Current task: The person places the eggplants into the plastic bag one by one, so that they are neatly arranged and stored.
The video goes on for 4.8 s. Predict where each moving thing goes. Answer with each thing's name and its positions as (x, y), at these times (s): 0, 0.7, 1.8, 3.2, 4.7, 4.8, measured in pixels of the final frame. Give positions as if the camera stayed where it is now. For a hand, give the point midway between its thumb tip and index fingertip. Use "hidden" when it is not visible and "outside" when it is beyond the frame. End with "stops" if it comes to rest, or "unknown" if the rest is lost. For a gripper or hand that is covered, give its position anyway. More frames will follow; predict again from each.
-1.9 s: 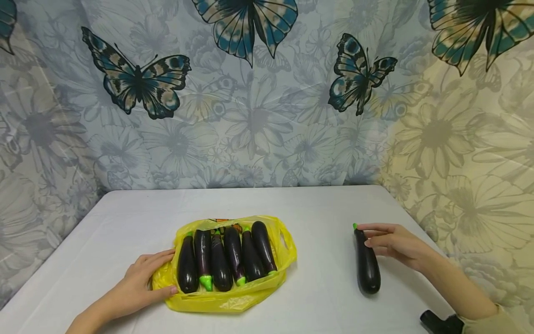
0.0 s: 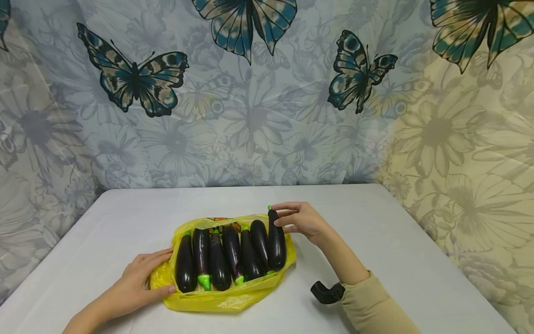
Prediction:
right hand: (280, 217) (278, 225) (282, 232) (283, 237) stops

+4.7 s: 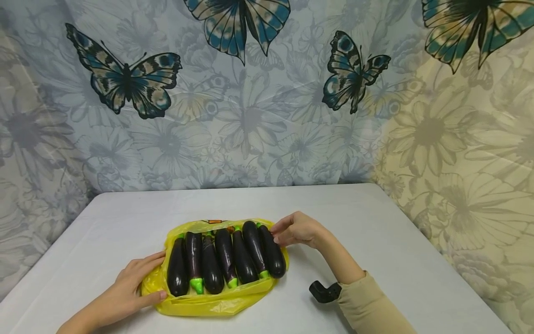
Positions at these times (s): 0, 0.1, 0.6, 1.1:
left hand: (174, 273) (175, 273) (175, 273) (170, 260)
right hand: (280, 238) (281, 238) (281, 237) (309, 221)

